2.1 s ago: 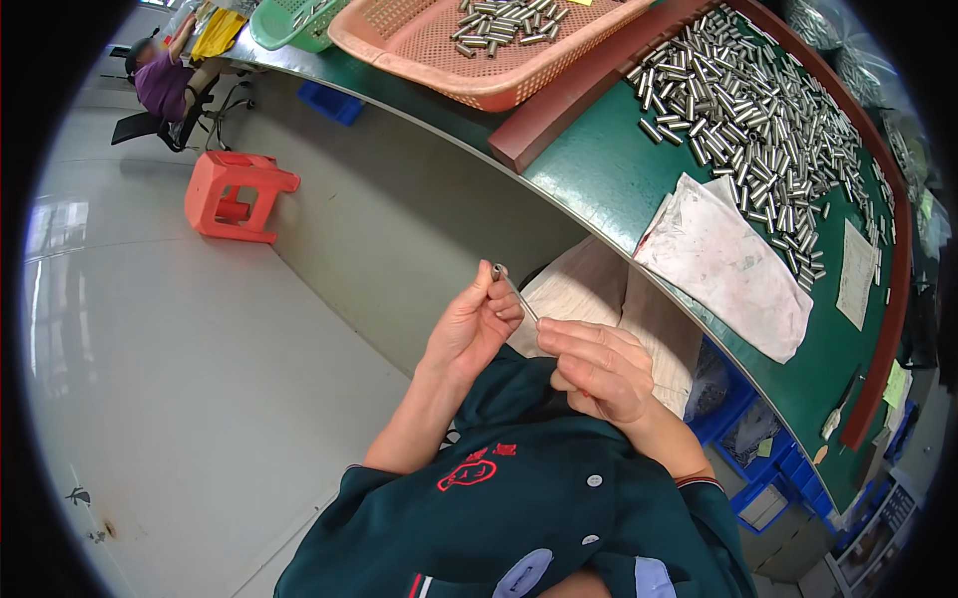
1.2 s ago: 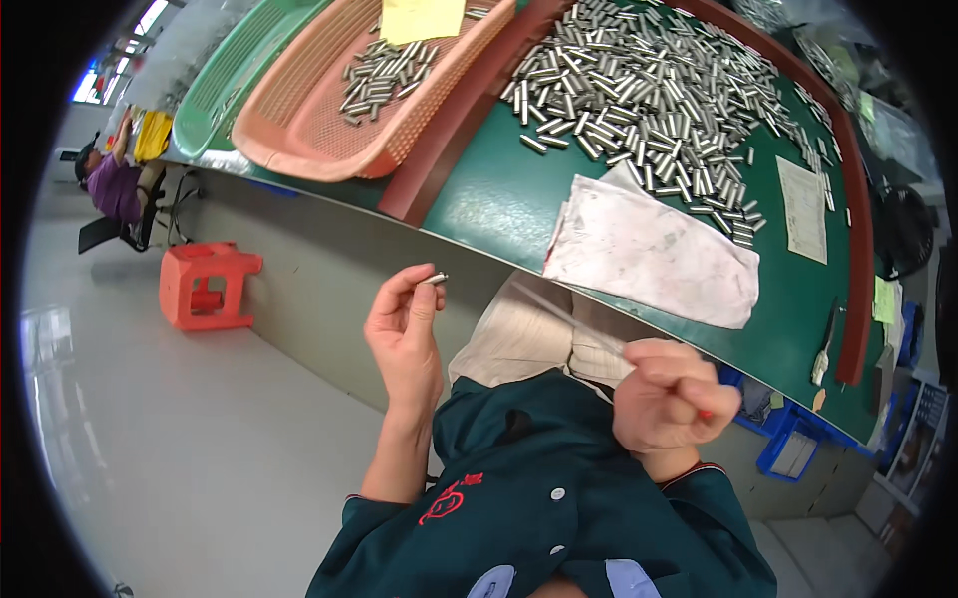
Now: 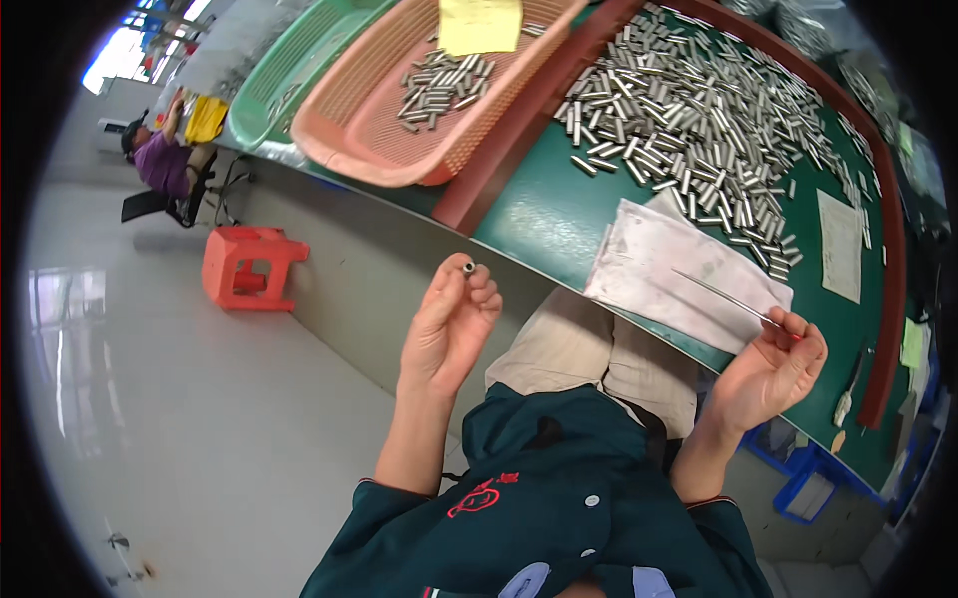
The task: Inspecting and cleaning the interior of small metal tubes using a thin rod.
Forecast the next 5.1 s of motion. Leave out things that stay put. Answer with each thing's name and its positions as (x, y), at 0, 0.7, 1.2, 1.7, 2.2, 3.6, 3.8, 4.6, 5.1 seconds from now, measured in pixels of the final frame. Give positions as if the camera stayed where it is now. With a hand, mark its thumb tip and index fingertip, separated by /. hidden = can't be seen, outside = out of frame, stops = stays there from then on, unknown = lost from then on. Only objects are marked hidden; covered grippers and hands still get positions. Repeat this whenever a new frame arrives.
thin metal rod with red handle: (741, 305) (749, 300) (751, 300) (751, 300) (749, 301) (506, 330) (505, 329) (555, 353) (759, 362)
small metal tube: (469, 268) (473, 280) (476, 301) (489, 312) (491, 298) (481, 312) (482, 311) (474, 306) (383, 155)
left hand: (448, 274)/(458, 260) (455, 285)/(466, 281) (455, 296)/(469, 295) (471, 309)/(482, 311) (471, 297)/(483, 296) (456, 302)/(478, 322) (456, 303)/(478, 322) (451, 300)/(474, 316) (364, 158)/(358, 146)
right hand: (814, 349)/(802, 328) (818, 336)/(807, 312) (819, 338)/(809, 314) (819, 337)/(809, 313) (819, 338)/(808, 314) (537, 349)/(547, 336) (534, 347)/(543, 334) (612, 395)/(621, 369) (828, 426)/(827, 398)

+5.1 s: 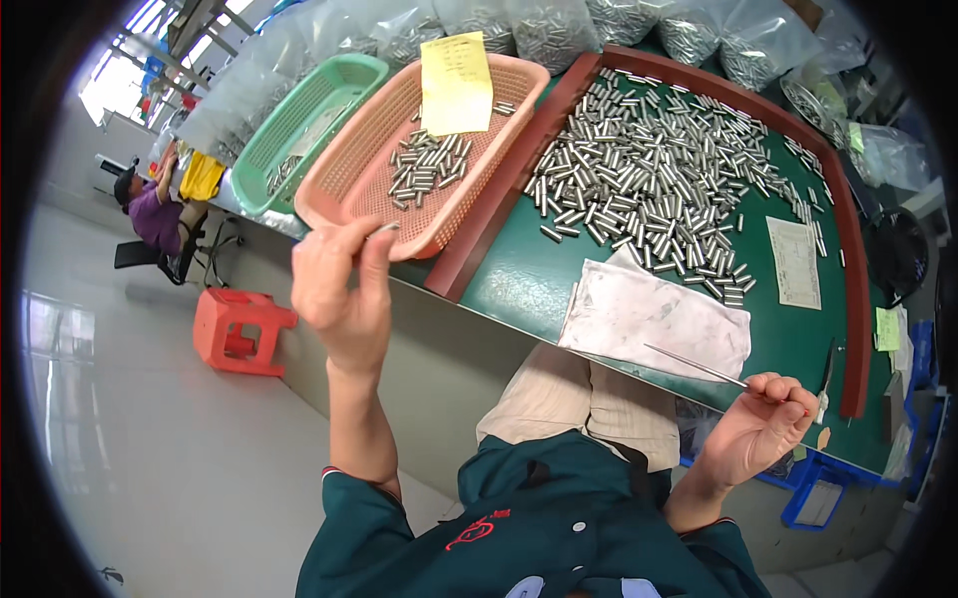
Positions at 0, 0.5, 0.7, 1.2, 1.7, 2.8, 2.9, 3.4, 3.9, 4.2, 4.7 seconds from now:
thin metal rod with red handle: (721, 375) (724, 369) (726, 366) (733, 360) (753, 346) (754, 342) (753, 342) (747, 359) (735, 358) stops
small metal tube: (388, 227) (369, 201) (371, 237) (379, 215) hidden hidden hidden hidden hidden hidden hidden
left hand: (373, 230)/(368, 220) (359, 204)/(352, 198) (375, 243)/(362, 228) (332, 214)/(303, 190) (321, 335)/(340, 318) (314, 349)/(330, 338) (315, 351)/(332, 340) (314, 360)/(315, 359) (430, 341)/(431, 328) (619, 286)/(621, 278) (657, 266)/(661, 258)
right hand: (796, 417)/(791, 394) (799, 396)/(789, 382) (795, 392)/(784, 376) (803, 383)/(794, 369) (812, 362)/(803, 348) (813, 354)/(804, 341) (811, 353)/(802, 341) (811, 363)/(803, 351) (803, 368)/(796, 356) (797, 364)/(790, 355) (794, 364)/(789, 355)

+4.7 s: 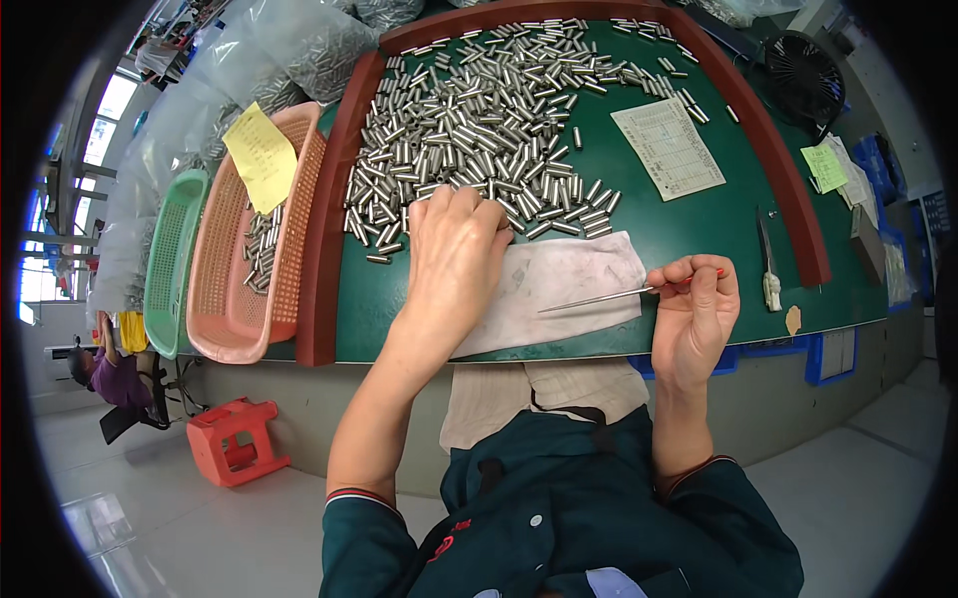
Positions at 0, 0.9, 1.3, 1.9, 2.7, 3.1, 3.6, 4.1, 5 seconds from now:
thin metal rod with red handle: (624, 295) (467, 414) (423, 430) (375, 434) (390, 434) (384, 437) (378, 437) (392, 441) (383, 439)
small metal tube: hidden (359, 411) (363, 414) (383, 412) (377, 418) (366, 417) (374, 409) (389, 410) (382, 414)
left hand: (496, 236)/(494, 227) (348, 416)/(353, 396) (352, 418)/(357, 399) (374, 418)/(379, 410) (365, 423)/(375, 414) (358, 425)/(370, 416) (377, 418)/(369, 413) (390, 417)/(383, 414) (366, 421)/(379, 413)
right hand: (704, 271)/(693, 263) (536, 420)/(532, 390) (471, 439)/(464, 412) (410, 457)/(401, 441) (415, 454)/(402, 437) (422, 453)/(412, 450) (418, 446)/(402, 451) (418, 456)/(405, 455) (422, 461)/(412, 453)

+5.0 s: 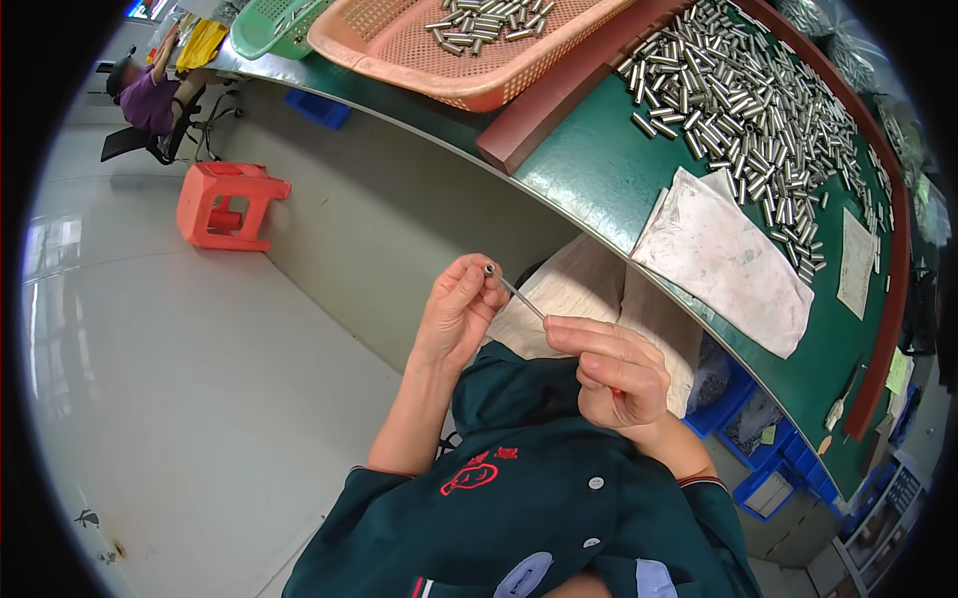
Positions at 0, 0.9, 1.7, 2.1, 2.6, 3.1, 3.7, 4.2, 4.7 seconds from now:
thin metal rod with red handle: (536, 311) (545, 315) (535, 313) (539, 316) (539, 301) (565, 320) (783, 334) (761, 327) (617, 315)
small metal tube: (489, 271) (494, 262) (485, 277) (494, 278) (481, 257) (467, 243) (654, 240) (633, 249) (473, 279)
left hand: (467, 267)/(484, 266) (468, 263)/(484, 259) (462, 259)/(484, 278) (472, 259)/(491, 280) (460, 256)/(482, 258) (445, 246)/(457, 245) (639, 244)/(645, 230) (610, 243)/(615, 229) (454, 264)/(469, 292)
right hand: (560, 364)/(581, 354) (561, 361)/(574, 350) (574, 367)/(583, 352) (557, 373)/(584, 355) (549, 347)/(570, 331) (567, 379)/(595, 354) (817, 435)/(831, 402) (811, 412)/(818, 376) (677, 362)/(685, 332)

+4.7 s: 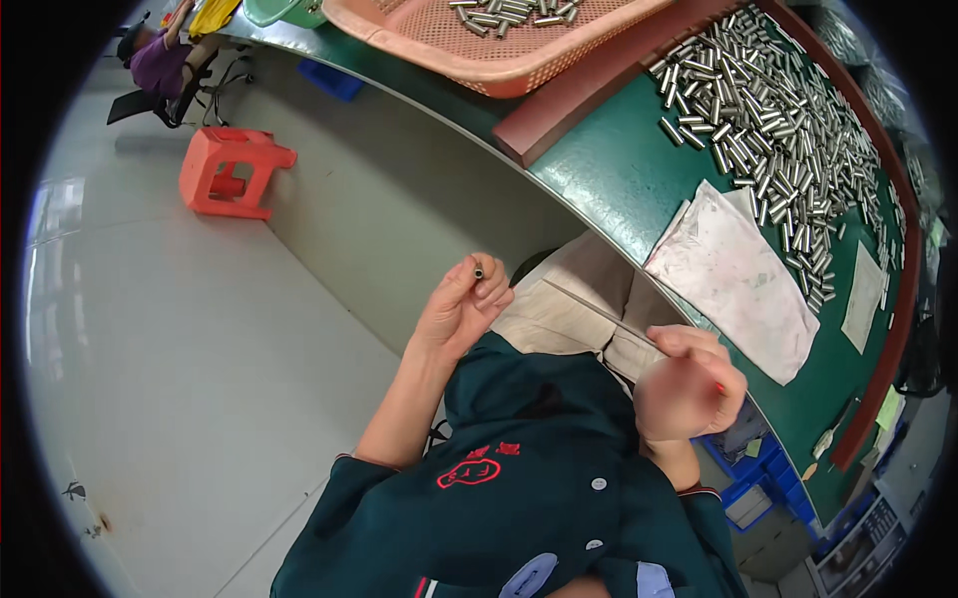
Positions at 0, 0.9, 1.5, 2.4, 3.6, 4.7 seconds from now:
thin metal rod with red handle: (627, 329) (534, 308) (567, 304) (578, 277) (566, 299) (600, 308)
small metal tube: (479, 271) (494, 272) (471, 263) (475, 276) (494, 285) (494, 262)
left hand: (461, 254)/(473, 284) (478, 254)/(493, 280) (455, 246)/(469, 275) (471, 261)/(462, 290) (474, 262)/(483, 284) (500, 270)/(495, 263)
right hand: (683, 384)/(693, 354) (551, 358)/(571, 337) (602, 352)/(613, 328) (611, 337)/(624, 316) (588, 359)/(607, 336) (639, 375)/(652, 349)

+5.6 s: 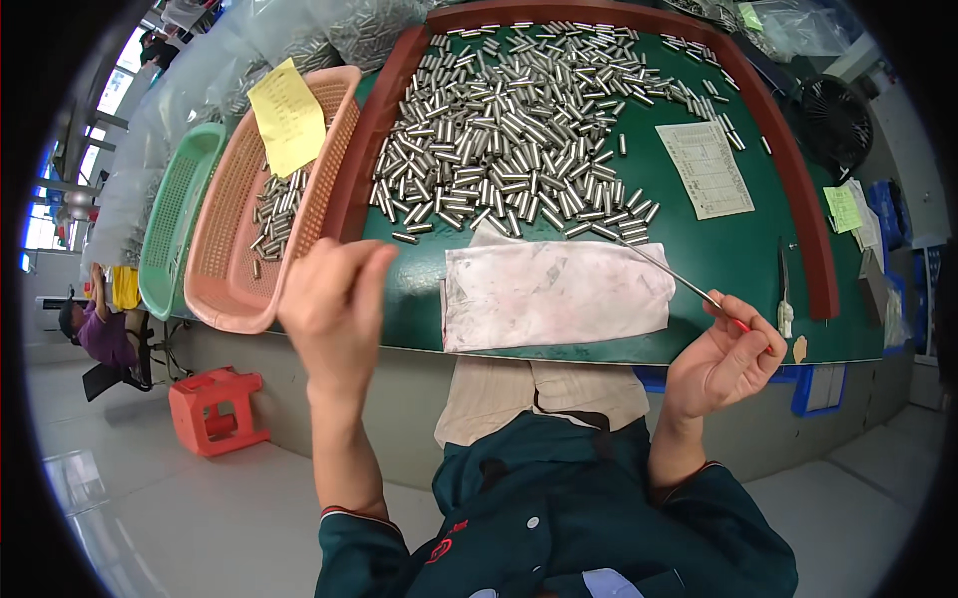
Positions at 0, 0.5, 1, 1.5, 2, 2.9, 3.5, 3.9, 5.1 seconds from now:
thin metal rod with red handle: (693, 287) (691, 296) (614, 373) (405, 428) (398, 418) (446, 449) (394, 400) hidden hidden
small metal tube: hidden hidden (391, 362) (393, 403) (395, 402) hidden hidden hidden hidden
left hand: (372, 253)/(360, 255) (488, 232)/(493, 226) (390, 368)/(388, 355) (379, 407)/(392, 401) (382, 406)/(392, 397) (370, 411)/(372, 408) (361, 389)/(370, 396) (348, 391)/(355, 403) (323, 383)/(333, 382)
right hand: (760, 341)/(755, 320) (757, 338)/(753, 321) (698, 430)/(701, 392) (449, 459)/(447, 441) (438, 449)/(435, 427) (425, 457)/(426, 438) (528, 474)/(527, 427) (877, 123)/(874, 137) (849, 102)/(830, 98)

